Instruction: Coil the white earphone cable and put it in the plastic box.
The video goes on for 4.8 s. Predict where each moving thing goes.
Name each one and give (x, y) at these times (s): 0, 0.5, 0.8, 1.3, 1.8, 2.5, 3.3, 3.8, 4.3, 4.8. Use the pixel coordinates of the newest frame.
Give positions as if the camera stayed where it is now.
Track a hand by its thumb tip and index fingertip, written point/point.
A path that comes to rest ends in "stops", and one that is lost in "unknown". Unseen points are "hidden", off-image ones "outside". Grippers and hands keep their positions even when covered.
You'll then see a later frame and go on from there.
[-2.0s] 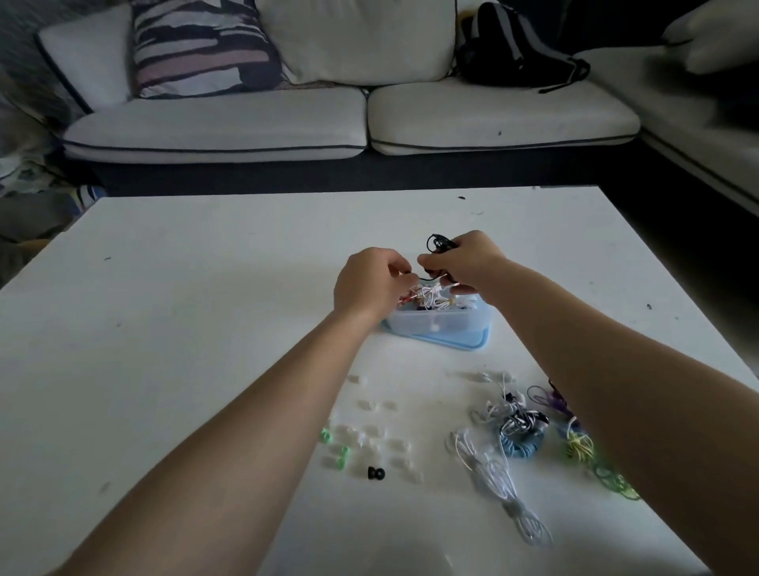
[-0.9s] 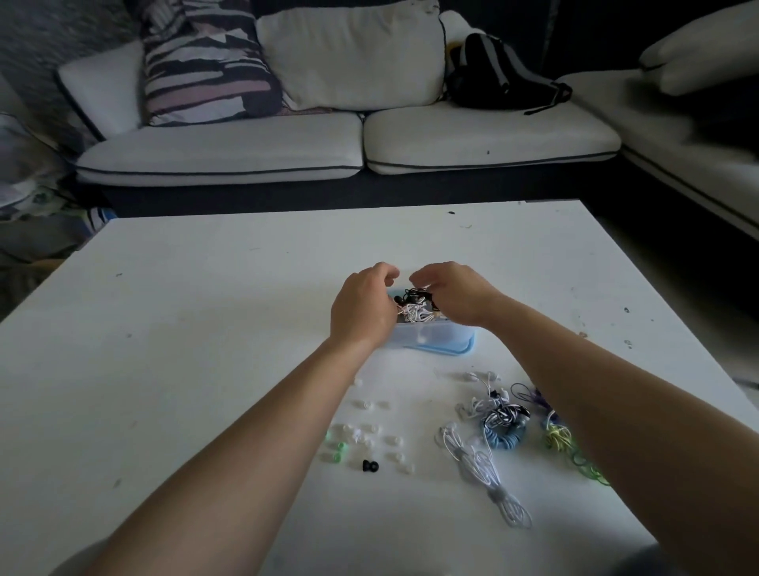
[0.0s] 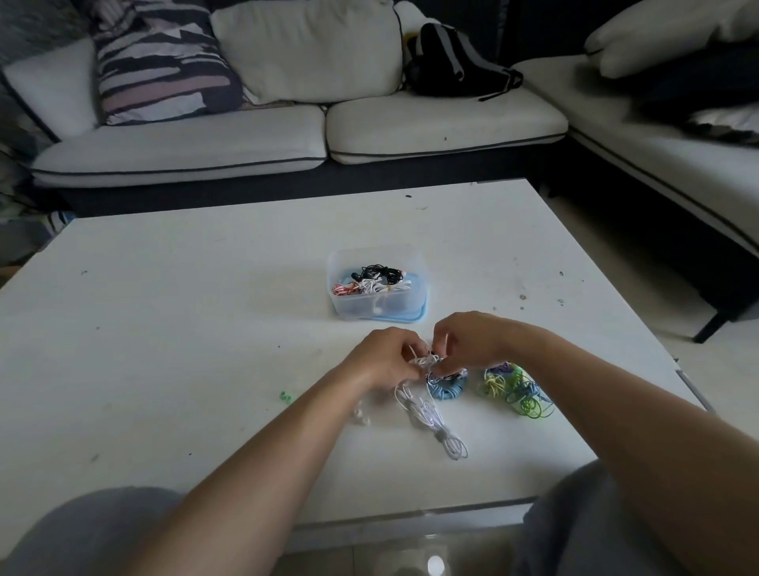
white earphones: (425, 361) (395, 332) (373, 306) (356, 296) (362, 322) (361, 318) (344, 314) (354, 320) (356, 328) (358, 330)
white silicone ear tip: (343, 369) (343, 369) (343, 369) (343, 369) (343, 369) (342, 336) (341, 285) (347, 291) (347, 300) (349, 302)
left hand: (421, 374)/(426, 359) (390, 312)/(397, 318) (374, 285)/(384, 299) (342, 308)/(353, 295) (323, 351)/(330, 347) (354, 365)/(358, 364) (335, 296)/(334, 283) (338, 301)/(339, 286) (340, 305)/(342, 292) (341, 306)/(344, 294)
right hand: (434, 373)/(438, 357) (413, 343)/(402, 324) (395, 322)/(383, 304) (377, 284)/(373, 296) (371, 276)/(362, 290) (364, 296)/(359, 299) (351, 288)/(350, 287) (355, 292)/(354, 293) (354, 302)/(349, 303) (355, 302)/(352, 303)

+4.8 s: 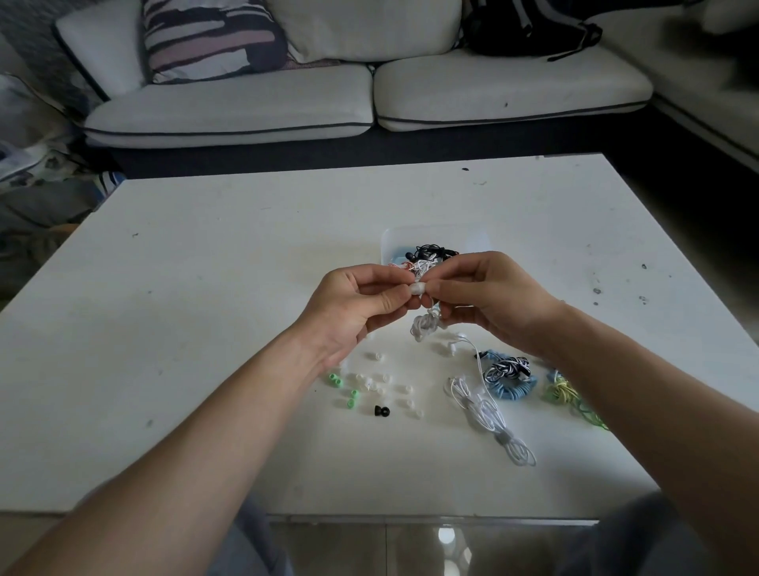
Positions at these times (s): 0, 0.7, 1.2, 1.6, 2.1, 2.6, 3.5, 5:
white earphones: (426, 321) (438, 315) (442, 308) (436, 303) (436, 324) (446, 324) (447, 321) (450, 329)
white silicone ear tip: (416, 289) (443, 272) (444, 262) (442, 263) (445, 279) hidden hidden hidden
white silicone ear tip: (368, 333) (369, 333) hidden hidden hidden (406, 273) (417, 277) (420, 291)
left hand: (408, 293)/(412, 279) (365, 339)/(380, 334) (400, 293)/(407, 285) (416, 293)/(420, 285) (406, 284)/(415, 282) (404, 280)/(407, 265) (410, 288)/(410, 271) (415, 300)/(417, 284)
right hand: (424, 290)/(420, 291) (449, 275)/(443, 275) (450, 269)/(441, 265) (449, 269)/(442, 267) (405, 310)/(418, 294) (423, 281)/(423, 282) (430, 279)/(425, 278) (429, 293)/(422, 295)

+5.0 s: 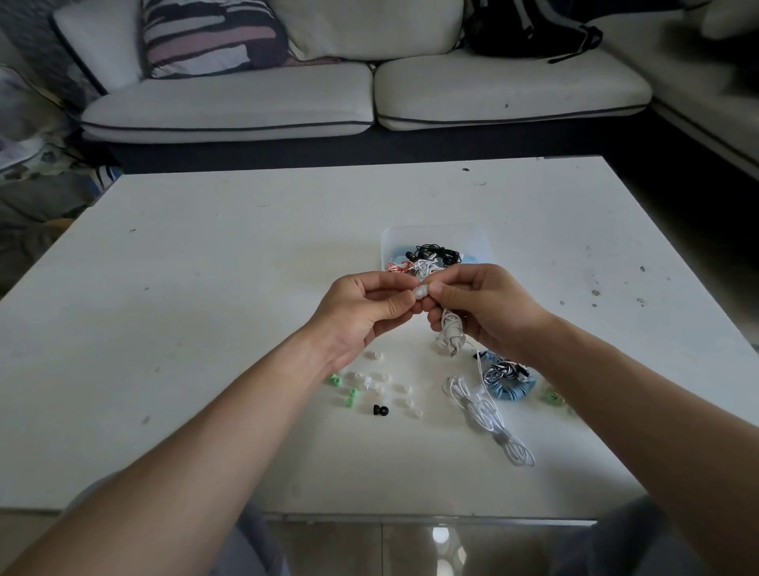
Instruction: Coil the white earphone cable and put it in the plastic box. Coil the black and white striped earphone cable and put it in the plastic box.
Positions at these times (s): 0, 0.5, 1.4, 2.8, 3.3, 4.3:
white earphones: (451, 329) (444, 319) (416, 239) (417, 252) stops
black and white striped earphones: (505, 372) (505, 372) (505, 372) (505, 369) (494, 300) (463, 302)
left hand: (417, 300)/(419, 284) (435, 291)/(437, 299) (408, 228)/(405, 229) (474, 370)/(480, 363) (457, 333)/(460, 319) (400, 299)/(406, 306)
right hand: (430, 292)/(423, 295) (436, 278)/(431, 281) (432, 235)/(429, 234) (508, 377)/(502, 357) (496, 288)/(487, 298) (416, 301)/(416, 301)

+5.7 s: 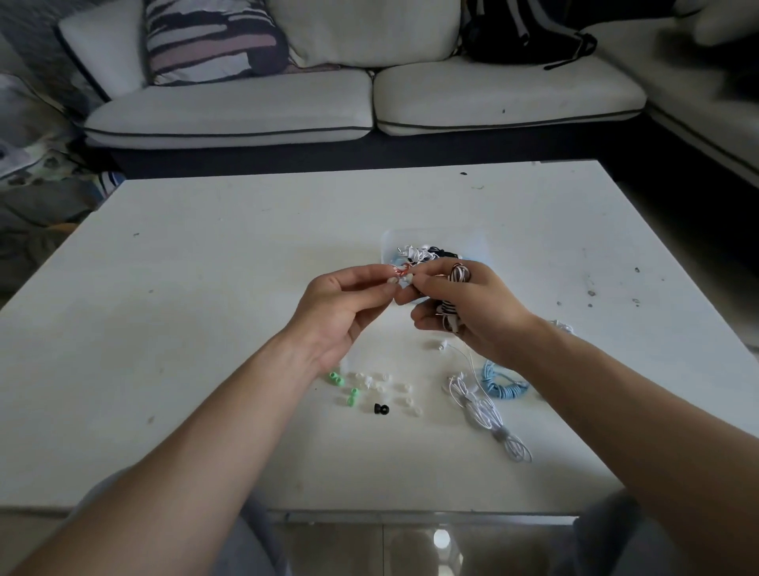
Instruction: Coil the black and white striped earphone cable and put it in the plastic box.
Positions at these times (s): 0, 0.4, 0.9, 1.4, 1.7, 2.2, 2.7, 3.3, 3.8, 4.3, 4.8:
right hand: (415, 279)/(404, 279) (413, 278)/(407, 276) (413, 284)/(406, 278) (413, 291)/(405, 286) stops

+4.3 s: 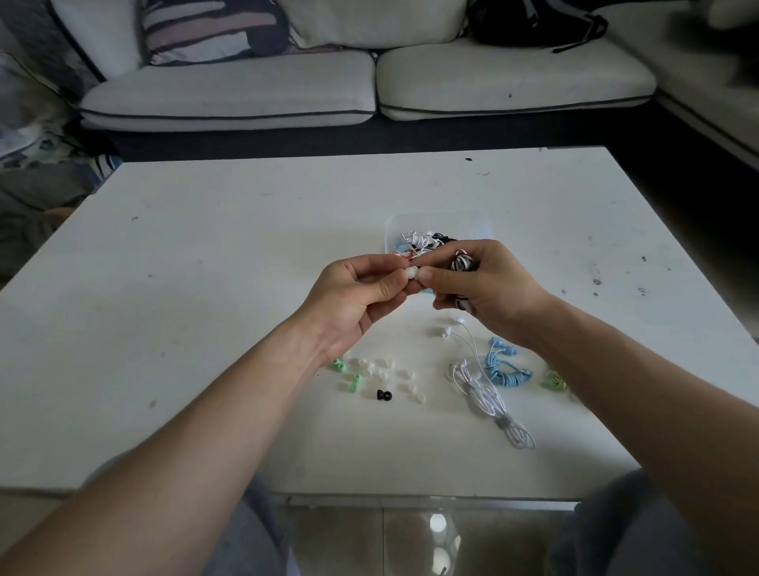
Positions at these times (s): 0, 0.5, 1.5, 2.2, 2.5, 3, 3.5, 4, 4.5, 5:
black and white striped earphones: (463, 278) (461, 273) (463, 277) (463, 284) (464, 286) (454, 297) (432, 293) (431, 268) (463, 303) (462, 307)
white silicone ear tip: (412, 272) (411, 272) (414, 273) (413, 269) (413, 271) (404, 274) (392, 263) hidden hidden hidden
white silicone ear tip: (363, 362) (363, 362) (363, 362) (363, 362) (363, 362) (363, 362) (363, 362) (363, 362) (363, 362) (374, 337)
left hand: (406, 277)/(407, 264) (405, 277)/(408, 264) (408, 278)/(411, 265) (407, 272)/(410, 261) (413, 268)/(419, 259) (397, 272)/(418, 272) (388, 265)/(399, 262) (406, 302)/(408, 282) (375, 339)/(390, 340) (361, 364)/(376, 358)
right hand: (418, 280)/(412, 270) (418, 278)/(412, 268) (422, 278)/(413, 270) (423, 277)/(412, 272) (424, 276)/(417, 272) (419, 273)/(396, 282) (442, 273)/(429, 289) (441, 243)/(441, 242) (435, 253)/(428, 252) (432, 267)/(424, 273)

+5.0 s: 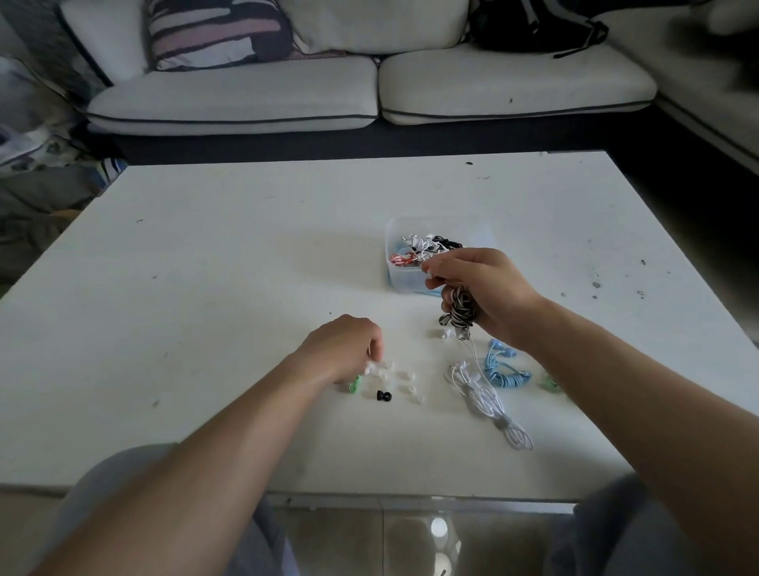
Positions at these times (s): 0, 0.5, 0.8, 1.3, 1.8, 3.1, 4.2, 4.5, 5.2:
black and white striped earphones: (461, 309) (455, 315) (449, 313) (424, 319) (429, 319) (434, 323) (431, 320) (433, 322) (434, 312)
white silicone ear tip: (374, 338) (388, 309) (397, 289) (398, 273) (403, 273) (407, 276) (404, 278) (408, 275) (406, 270)
left hand: (361, 365)/(376, 359) (363, 313)/(377, 306) (395, 298)/(397, 275) (396, 283)/(394, 258) (402, 283)/(397, 260) (404, 285)/(406, 266) (402, 285)/(403, 267) (405, 287)/(404, 268) (400, 279)/(404, 265)
right hand: (432, 269)/(424, 276) (425, 279)/(422, 277) (426, 270)/(413, 269) (418, 275)/(410, 270) (418, 275)/(413, 271) (419, 278)/(414, 278) (417, 282)/(417, 277) (421, 281)/(416, 277) (422, 273)/(421, 267)

